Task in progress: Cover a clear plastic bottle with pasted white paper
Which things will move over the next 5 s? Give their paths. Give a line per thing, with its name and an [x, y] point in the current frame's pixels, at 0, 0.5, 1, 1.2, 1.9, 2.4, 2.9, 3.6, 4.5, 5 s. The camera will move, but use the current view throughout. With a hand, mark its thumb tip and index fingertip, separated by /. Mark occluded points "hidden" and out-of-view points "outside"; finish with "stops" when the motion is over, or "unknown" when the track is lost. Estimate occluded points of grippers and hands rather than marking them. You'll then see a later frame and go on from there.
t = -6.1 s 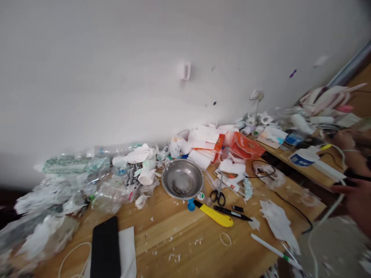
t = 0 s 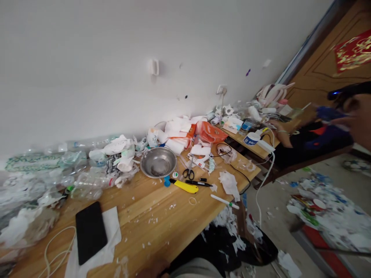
blue hot glue gun: hidden hidden [226, 218] [189, 205] [170, 195] [176, 203] [175, 197] [170, 215] [174, 190] [172, 196]

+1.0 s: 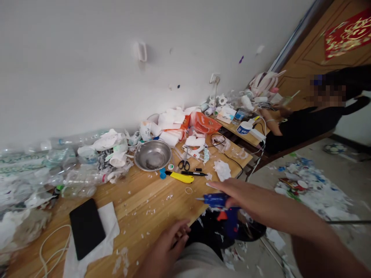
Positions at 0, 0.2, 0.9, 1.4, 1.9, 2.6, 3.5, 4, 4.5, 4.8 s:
blue hot glue gun: [220, 204] [185, 195] [166, 186] [172, 193] [171, 188] [167, 206] [170, 182] [168, 188] [165, 190] [168, 192]
left hand: [188, 236]/[190, 222] [193, 223]/[189, 203] [175, 198]/[178, 195] [179, 212]/[184, 205] [117, 262]/[120, 248] outside outside [111, 272]/[112, 255] stops
right hand: [232, 196]/[210, 186] [196, 192]/[178, 182] [192, 203]/[192, 190] [176, 199]/[174, 193] [173, 194]/[172, 184] [178, 202]/[174, 190] [175, 192]/[173, 182] [175, 194]/[171, 184] [175, 194]/[173, 186] [176, 197]/[173, 186]

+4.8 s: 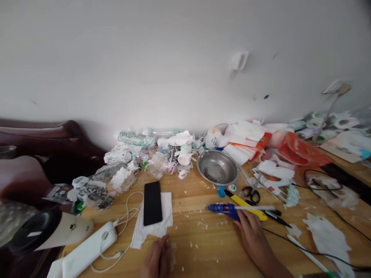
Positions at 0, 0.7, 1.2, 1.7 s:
left hand: [164, 248]/[167, 235] [170, 248]/[173, 236] [186, 213]/[187, 203] [168, 229]/[166, 219]

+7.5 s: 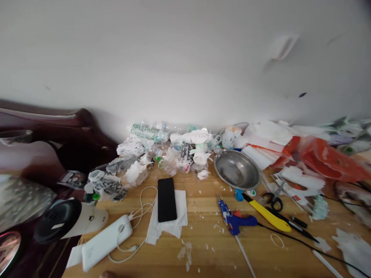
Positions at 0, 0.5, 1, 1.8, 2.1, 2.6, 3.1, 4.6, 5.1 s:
blue hot glue gun: [233, 220] [233, 220] [231, 218] [236, 205] [236, 202] [231, 204] [230, 203] [256, 232] [255, 209]
clear plastic bottle with red neck ring: [172, 161] [172, 161] [172, 161] [172, 161] [172, 161] [172, 154] [164, 199] [157, 217] [169, 218]

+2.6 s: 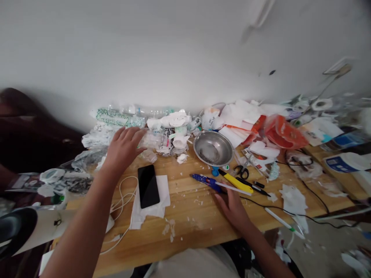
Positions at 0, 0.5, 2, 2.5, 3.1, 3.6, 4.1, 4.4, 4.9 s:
blue hot glue gun: [208, 181] [207, 181] [227, 201] [225, 183] stops
clear plastic bottle with red neck ring: [149, 141] [142, 188] [137, 206] [151, 204] [153, 199] [146, 200] [151, 200] [145, 204] [130, 220]
white pen with green band: [283, 222] [283, 222] [283, 222] [283, 222] [267, 223] [278, 182] [268, 187] stops
thin pale ring: hidden hidden hidden hidden hidden hidden [229, 190] [199, 188] [182, 192]
left hand: [144, 146]/[146, 130] [148, 207]/[145, 184] [141, 222]/[144, 206] [154, 219]/[153, 200] [157, 213]/[155, 196] [148, 215]/[149, 200] [153, 215]/[154, 199] [146, 218]/[147, 205] [127, 233]/[135, 218]
right hand: [217, 195]/[220, 181] [215, 191]/[212, 182] [239, 209]/[235, 199] [252, 210]/[254, 199] [270, 231]/[275, 226] [286, 189]/[288, 187] [235, 188]/[230, 182] [208, 194]/[206, 188] [183, 198]/[185, 202]

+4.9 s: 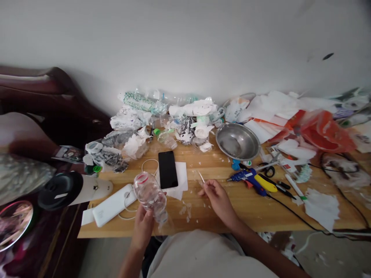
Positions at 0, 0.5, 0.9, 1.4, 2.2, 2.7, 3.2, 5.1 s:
clear plastic bottle with red neck ring: [151, 196] [146, 201] [173, 204] [198, 221] [148, 193] [152, 193] [149, 192] [130, 207]
round metal bowl: [238, 141] [238, 141] [238, 141] [238, 141] [237, 141] [236, 142] [237, 145] [206, 188]
thin pale ring: [202, 178] [180, 190] hidden hidden hidden hidden hidden hidden
left hand: [151, 205]/[156, 194] [156, 216]/[154, 189] [184, 219]/[167, 179] [179, 212]/[175, 189] [153, 197]/[157, 191] [149, 201]/[153, 190] [145, 204]/[155, 194] [153, 189]/[156, 184]
right hand: [203, 183]/[203, 188] [181, 193]/[179, 182] [177, 218]/[174, 193] unknown

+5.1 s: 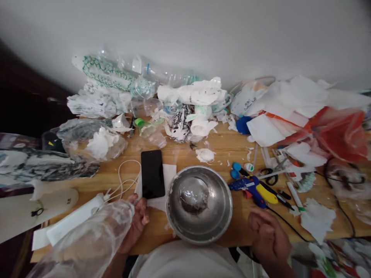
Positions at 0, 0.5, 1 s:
clear plastic bottle with red neck ring: [90, 243] [81, 237] [88, 225]
small crumpled white paper piece: [205, 155] [205, 155] [219, 148]
left hand: [129, 208]/[135, 197] [120, 210]/[131, 196] [119, 216]/[131, 198]

